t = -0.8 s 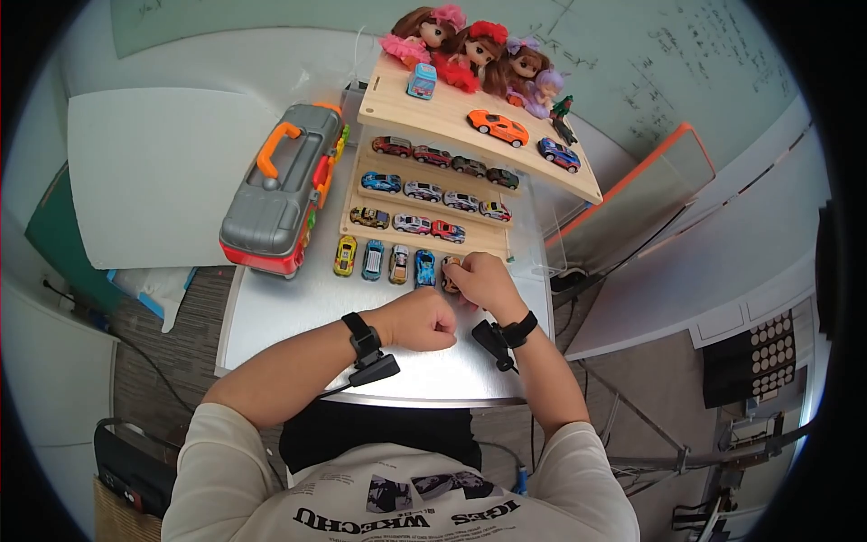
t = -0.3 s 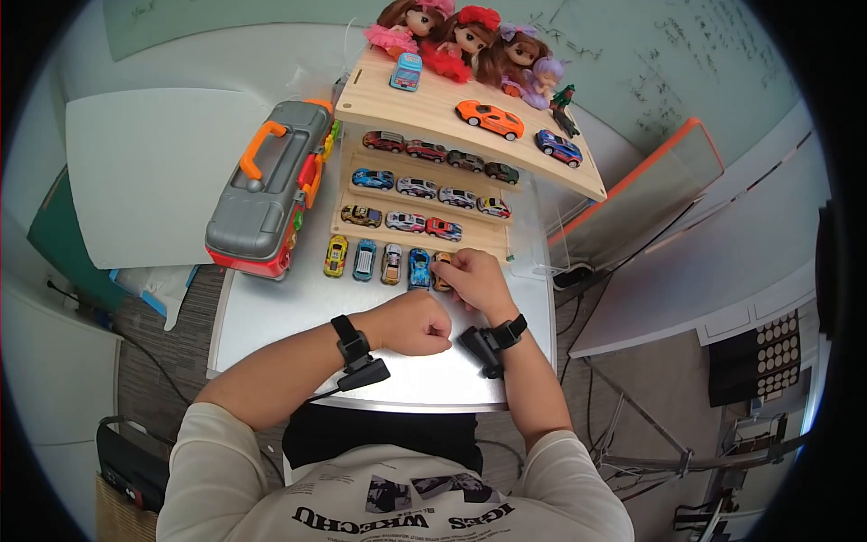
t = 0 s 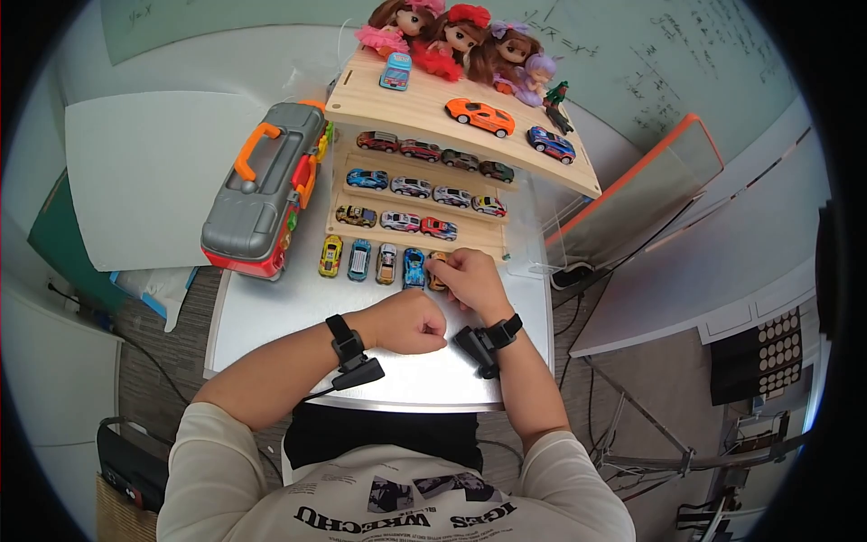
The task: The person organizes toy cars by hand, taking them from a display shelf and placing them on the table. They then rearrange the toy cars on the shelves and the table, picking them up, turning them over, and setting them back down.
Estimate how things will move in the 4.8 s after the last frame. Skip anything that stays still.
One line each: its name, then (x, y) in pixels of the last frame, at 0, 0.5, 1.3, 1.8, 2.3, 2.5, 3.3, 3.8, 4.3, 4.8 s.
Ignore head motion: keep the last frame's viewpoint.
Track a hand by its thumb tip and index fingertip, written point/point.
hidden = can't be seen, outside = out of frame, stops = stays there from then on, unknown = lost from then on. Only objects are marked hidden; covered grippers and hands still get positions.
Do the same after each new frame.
red and blue toy car: (439, 229) (439, 228) (460, 275) stops
white toy race car with red markings: (400, 221) (400, 221) (400, 221) (400, 221) (399, 221) (416, 217) (481, 277) stops
gold and black toy car: (356, 215) (356, 215) (356, 215) (356, 215) (356, 215) (356, 215) (356, 215) (356, 215) (355, 214) (503, 266)
right hand: (429, 263)/(446, 279) (447, 238)/(453, 225) (458, 277)/(474, 287) (457, 262)/(475, 269) (404, 232)/(405, 214) (417, 231)/(425, 217) (481, 279)/(495, 285) (456, 247)/(473, 250) (370, 225)/(374, 214) (502, 275)/(517, 280)

